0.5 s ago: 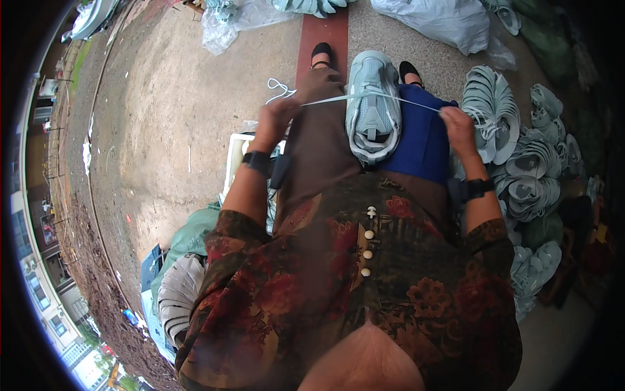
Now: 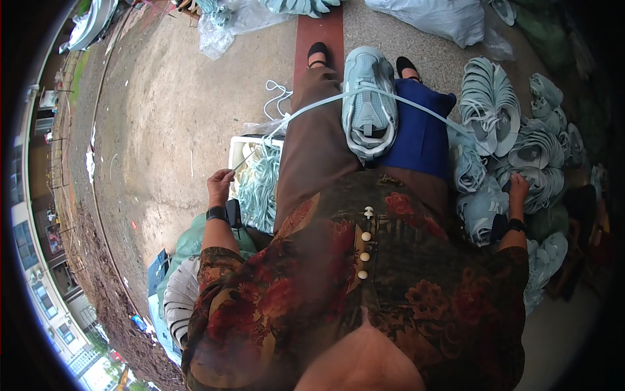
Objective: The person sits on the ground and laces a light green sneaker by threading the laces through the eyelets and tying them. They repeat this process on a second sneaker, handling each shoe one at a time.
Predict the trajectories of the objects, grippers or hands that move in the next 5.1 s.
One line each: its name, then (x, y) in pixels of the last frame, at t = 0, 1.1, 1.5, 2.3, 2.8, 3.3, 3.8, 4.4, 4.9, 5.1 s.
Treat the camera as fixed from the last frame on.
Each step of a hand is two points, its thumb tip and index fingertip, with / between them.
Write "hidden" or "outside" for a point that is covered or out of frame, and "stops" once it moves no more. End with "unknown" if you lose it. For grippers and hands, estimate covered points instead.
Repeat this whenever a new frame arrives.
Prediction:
light green shoelace: (367, 90) (365, 87) (365, 88) (366, 86) (368, 86) (359, 87) (352, 88) (374, 92) (383, 92) (370, 87)
left hand: (231, 170)/(231, 169) (329, 107)/(328, 112) (341, 102)/(336, 106) (350, 88)/(349, 92) (352, 92)/(348, 92) (355, 103)/(351, 100) (347, 101)/(348, 96) (371, 101)/(372, 95) (378, 104)/(376, 103) (361, 111)/(364, 111)
right hand: (513, 173)/(513, 173) (388, 89)/(395, 94) (380, 89)/(388, 92) (385, 100)/(388, 98) (388, 99)/(391, 98) (360, 98)/(362, 95) (357, 101)/(355, 98) (379, 98)/(386, 96) (388, 98)/(390, 98) (384, 97)/(382, 95)

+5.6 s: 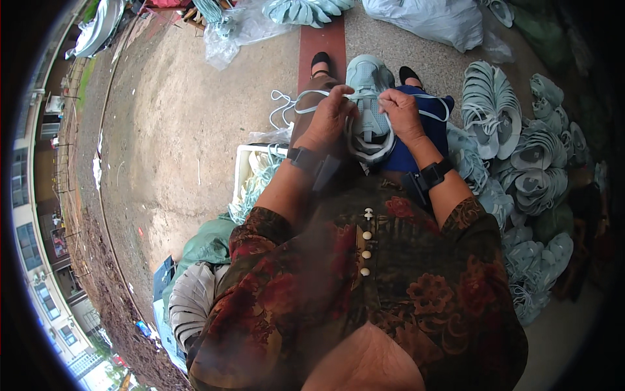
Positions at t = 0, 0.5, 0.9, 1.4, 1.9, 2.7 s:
left hand: (351, 105)/(355, 95) (354, 109)/(352, 99) (354, 117)/(352, 101) (357, 111)/(352, 113) (355, 111)/(350, 112) (359, 108)/(360, 108)

